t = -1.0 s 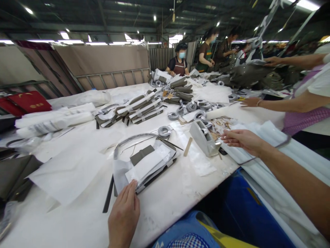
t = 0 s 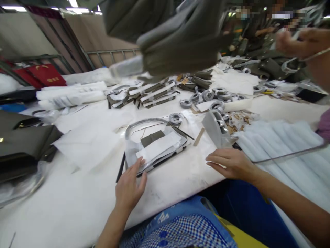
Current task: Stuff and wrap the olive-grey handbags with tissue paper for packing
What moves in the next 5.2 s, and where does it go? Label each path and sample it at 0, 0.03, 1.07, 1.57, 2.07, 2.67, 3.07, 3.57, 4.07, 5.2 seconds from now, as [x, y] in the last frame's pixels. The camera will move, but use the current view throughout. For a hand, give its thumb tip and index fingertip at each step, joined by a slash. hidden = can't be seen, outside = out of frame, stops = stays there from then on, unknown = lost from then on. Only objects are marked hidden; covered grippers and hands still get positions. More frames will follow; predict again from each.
olive-grey handbag wrapped in tissue: [156, 147] [156, 148] [154, 148] [152, 148] [148, 148] [145, 148] [149, 150] [154, 150] stops
left hand: [143, 171]/[142, 157] [143, 171]/[141, 157] [141, 170]/[141, 159] [139, 168]/[139, 156] [143, 169]/[137, 156] [143, 169]/[144, 162] [137, 167]/[134, 155] [144, 165]/[132, 155] [145, 165]/[136, 155] [145, 168]/[146, 159]

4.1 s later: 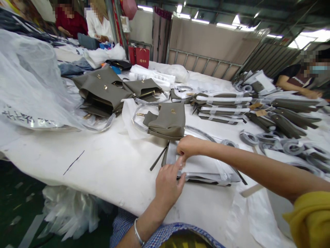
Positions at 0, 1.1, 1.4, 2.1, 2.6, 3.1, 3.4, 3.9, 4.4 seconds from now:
olive-grey handbag wrapped in tissue: [202, 164] [199, 164] [197, 166] [203, 168] [190, 158] [203, 168] [206, 166] [235, 180] [265, 195]
coiled shoulder strap in plastic: [228, 145] [228, 145] [228, 145] [228, 145] [228, 145] [228, 146] [228, 147] [228, 148] [265, 159]
left hand: [183, 174]/[182, 159] [183, 177]/[189, 170] [184, 180]/[190, 174] [181, 156]/[173, 145] [160, 164]/[151, 149] [161, 156]/[163, 148] [168, 142]/[171, 145] [205, 141]/[206, 150] [264, 142]/[239, 153]
right hand: [181, 165]/[184, 157] [180, 155]/[179, 143] [182, 143]/[180, 145] [231, 158]/[233, 152] [237, 152]/[230, 141] [236, 158]/[231, 155] [242, 155]/[237, 149] [239, 155]/[232, 150] [278, 165]/[264, 166]

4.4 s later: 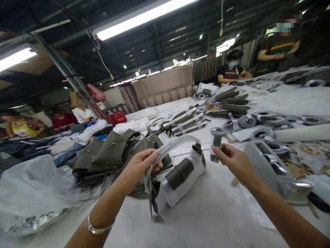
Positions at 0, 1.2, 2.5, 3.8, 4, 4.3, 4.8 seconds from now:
olive-grey handbag wrapped in tissue: [178, 179] [183, 182] [179, 196] [179, 190] [179, 190] [177, 199] [173, 200]
coiled shoulder strap in plastic: [216, 146] [165, 161] [167, 167] [165, 166] [167, 169] [167, 168] [172, 165]
long brown paper strip: [235, 181] [235, 181] [178, 176] [190, 202] [189, 195] [182, 188] [176, 180]
left hand: [159, 152]/[162, 161] [159, 147]/[161, 154] [171, 167]/[174, 165] [163, 162]/[163, 156] [167, 166]/[170, 161] [167, 171]/[172, 164] [167, 170]/[154, 151]
right hand: [211, 150]/[212, 153] [233, 172]/[223, 169] [177, 176]/[172, 175] [185, 199]/[180, 194] [180, 184]/[176, 188] [176, 181]/[170, 173] [174, 172]/[168, 176]

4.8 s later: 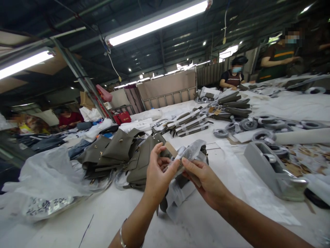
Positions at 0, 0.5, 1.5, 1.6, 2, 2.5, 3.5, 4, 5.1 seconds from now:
olive-grey handbag wrapped in tissue: [181, 184] [181, 182] [187, 179] [187, 179] [185, 180] [184, 179] [184, 181] [184, 182] [188, 176]
left hand: [177, 159]/[164, 144] [176, 161]/[177, 155] [178, 163]/[180, 160] [176, 162]/[180, 159] [177, 159]/[176, 160] [176, 159]/[176, 160] [177, 162]/[176, 161] [175, 161]/[176, 161] [183, 169]/[167, 146]
right hand: [183, 159]/[177, 164] [190, 166]/[183, 159] [185, 164]/[180, 158] [185, 164]/[180, 159] [185, 164]/[179, 158] [186, 165]/[179, 160] [186, 165]/[178, 159] [185, 166]/[178, 161] [185, 169]/[183, 171]

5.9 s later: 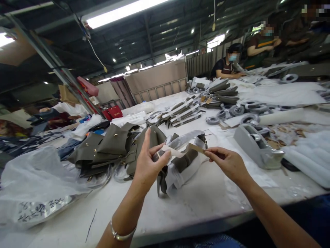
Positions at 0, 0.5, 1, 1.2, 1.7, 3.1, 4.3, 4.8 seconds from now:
olive-grey handbag wrapped in tissue: [181, 165] [188, 162] [199, 157] [201, 158] [202, 165] [205, 161] [206, 165] [202, 163]
coiled shoulder strap in plastic: [171, 145] [170, 144] [181, 147] [185, 147] [186, 153] [194, 149] [191, 150] [186, 150]
long brown paper strip: [197, 149] [223, 157] stops
short pale paper band: [173, 152] [176, 153] [185, 158] [186, 158] [188, 163] [195, 163] [192, 157] [184, 154]
left hand: [172, 151]/[148, 131] [174, 154]/[152, 134] [186, 161]/[182, 147] [187, 162]/[185, 149] [191, 165]/[183, 155] [190, 170]/[195, 157] [198, 159]/[187, 156] [188, 155]/[180, 154]
right hand: [207, 152]/[206, 152] [191, 158]/[184, 152] [192, 158]/[182, 158] [193, 159]/[184, 159] [195, 165]/[185, 163] [195, 162]/[189, 157] [251, 143]/[243, 139] [275, 142]/[270, 145]

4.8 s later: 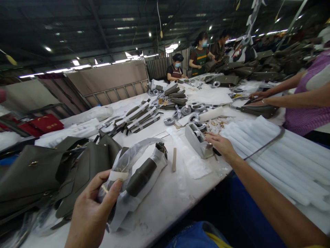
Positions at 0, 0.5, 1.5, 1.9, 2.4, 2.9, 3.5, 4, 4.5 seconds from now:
olive-grey handbag wrapped in tissue: [141, 180] [145, 176] [152, 168] [149, 169] [154, 170] [146, 168] [139, 180] [140, 177] [140, 177]
coiled shoulder strap in plastic: [122, 171] [126, 167] [133, 161] [133, 162] [139, 163] [133, 165] [121, 162] [131, 164] [131, 164]
short pale paper band: [118, 176] [124, 175] [135, 172] [134, 173] [142, 175] [131, 174] [116, 162] [128, 162] [128, 162]
right hand: [206, 137]/[205, 139] [208, 152]/[207, 154] [135, 175]/[139, 140] [146, 172]/[132, 153] [147, 170]/[134, 145] [129, 184]/[146, 142] [179, 129]/[176, 126] [210, 122]/[215, 120] [208, 112]/[211, 114]

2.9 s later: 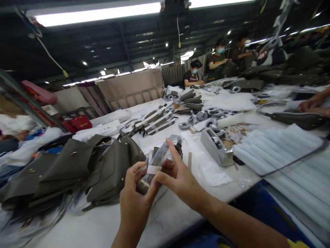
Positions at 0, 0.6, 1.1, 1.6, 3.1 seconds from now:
olive-grey handbag wrapped in tissue: [162, 169] [155, 180] [155, 177] stops
coiled shoulder strap in plastic: [155, 162] [143, 158] [151, 162] stops
short pale paper band: [154, 169] [139, 158] [149, 159] stops
left hand: [156, 175]/[143, 165] [141, 172]/[134, 163] unknown
right hand: [158, 175]/[168, 141] [198, 133]/[194, 130] [229, 128]/[236, 127] [228, 118]/[232, 120] [209, 127]/[211, 131]

